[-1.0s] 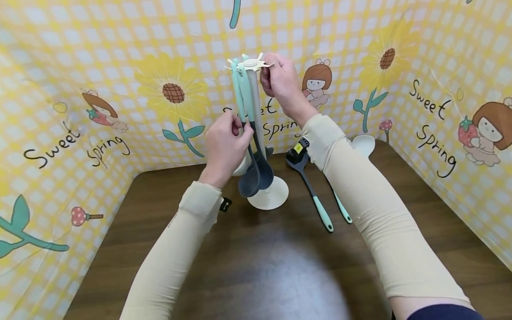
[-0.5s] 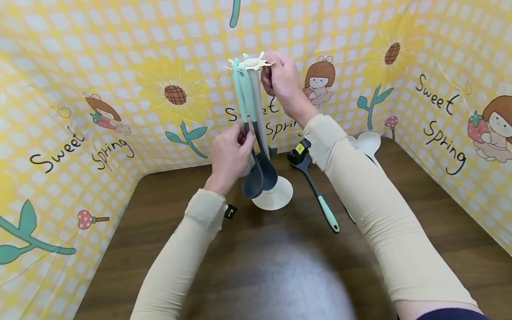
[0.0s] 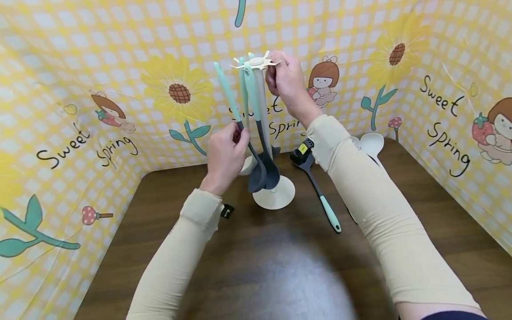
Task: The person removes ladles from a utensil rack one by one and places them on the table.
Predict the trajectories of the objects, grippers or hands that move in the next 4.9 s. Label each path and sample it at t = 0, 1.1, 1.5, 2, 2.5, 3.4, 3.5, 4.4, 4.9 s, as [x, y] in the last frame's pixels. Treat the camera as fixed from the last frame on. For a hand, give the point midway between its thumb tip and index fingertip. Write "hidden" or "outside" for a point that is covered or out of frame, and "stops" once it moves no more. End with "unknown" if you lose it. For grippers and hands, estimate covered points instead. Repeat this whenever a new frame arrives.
dark gray ladle with mint handle: [241, 127] [191, 162] [176, 168] [166, 175] [170, 195] [179, 214] [179, 214] [161, 215] [160, 214]
left hand: [235, 135] [187, 171] [172, 176] [161, 182] [171, 200] [177, 214] [176, 215] [160, 214] [159, 213]

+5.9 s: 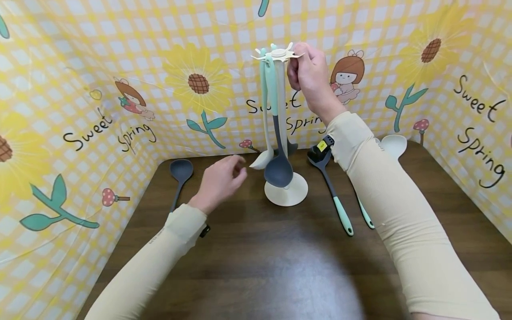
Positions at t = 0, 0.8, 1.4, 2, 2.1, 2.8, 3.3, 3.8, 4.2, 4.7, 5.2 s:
dark gray ladle with mint handle: [276, 123] [276, 122] [266, 122] [228, 123] [222, 127] [206, 162] [208, 172] [220, 195] [223, 200] [220, 201] [217, 204]
left hand: [235, 166] [272, 145] [267, 147] [239, 150] [233, 153] [206, 169] [202, 178] [208, 190] [208, 193] [221, 205] [217, 210]

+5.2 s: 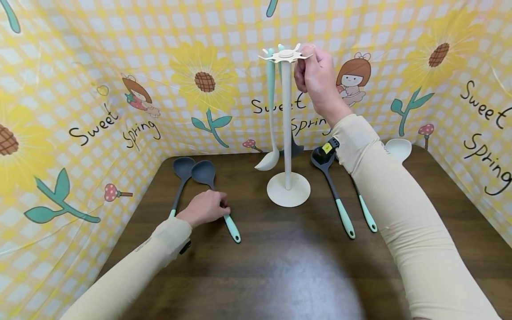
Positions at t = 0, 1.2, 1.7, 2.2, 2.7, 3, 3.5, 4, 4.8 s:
dark gray ladle with mint handle: [220, 203] [202, 202] stops
left hand: [219, 208] [198, 210] [198, 210] [200, 206] [203, 201] [208, 190] [248, 156] [266, 136] [262, 132]

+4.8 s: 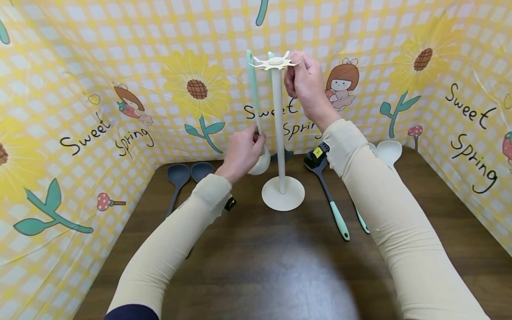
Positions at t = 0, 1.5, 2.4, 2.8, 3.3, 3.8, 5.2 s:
white ladle with mint handle: [258, 117] [222, 163] [227, 200] [230, 207] [229, 207] [223, 207] [222, 209]
left hand: [254, 137] [218, 170] [220, 192] [222, 194] [224, 204] [221, 203] [266, 130]

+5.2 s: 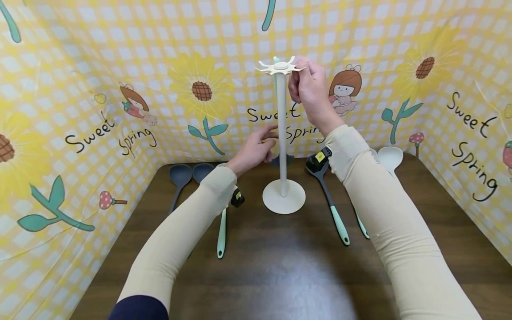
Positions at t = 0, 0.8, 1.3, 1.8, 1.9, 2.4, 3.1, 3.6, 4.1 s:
dark gray ladle with mint handle: [279, 118] [278, 118] [275, 115] [268, 121] [265, 124] [256, 144] [254, 172] [255, 197] [252, 208]
left hand: [269, 132] [273, 134] [270, 129] [263, 136] [261, 140] [251, 156] [247, 178] [247, 196] [244, 201]

